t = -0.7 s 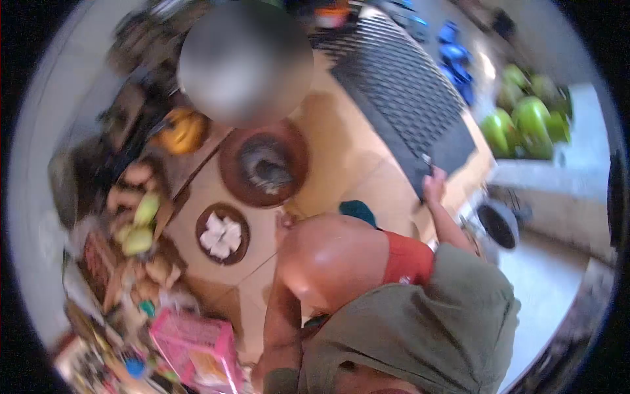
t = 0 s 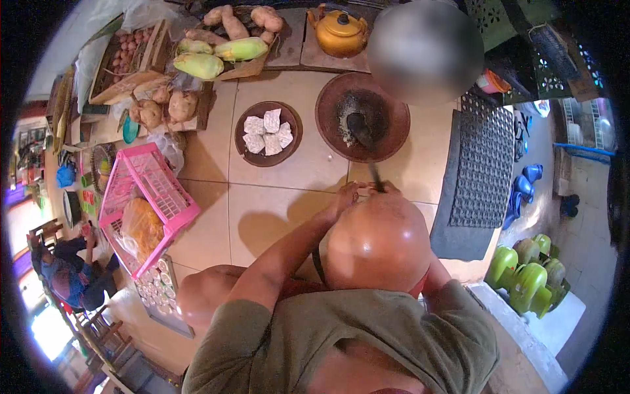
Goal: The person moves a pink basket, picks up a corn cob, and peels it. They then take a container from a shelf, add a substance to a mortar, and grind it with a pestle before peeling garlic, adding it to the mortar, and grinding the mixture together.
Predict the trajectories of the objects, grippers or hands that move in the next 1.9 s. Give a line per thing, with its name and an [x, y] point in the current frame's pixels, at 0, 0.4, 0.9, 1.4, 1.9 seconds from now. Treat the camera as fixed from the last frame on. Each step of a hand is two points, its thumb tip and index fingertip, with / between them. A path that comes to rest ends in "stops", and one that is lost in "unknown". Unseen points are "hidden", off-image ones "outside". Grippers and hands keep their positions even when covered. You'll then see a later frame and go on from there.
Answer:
kitchen knife with wooden handle: [376, 178] [336, 161] [304, 132] [272, 105] [272, 105]
left hand: [357, 180]/[364, 186] [322, 167]/[323, 167] [331, 166]/[329, 160] [303, 201]/[299, 197] [236, 268]/[235, 267]
right hand: [387, 183]/[379, 183] [344, 174]/[337, 157] [308, 134]/[293, 120] [349, 104]/[336, 83] [427, 280]/[417, 264]

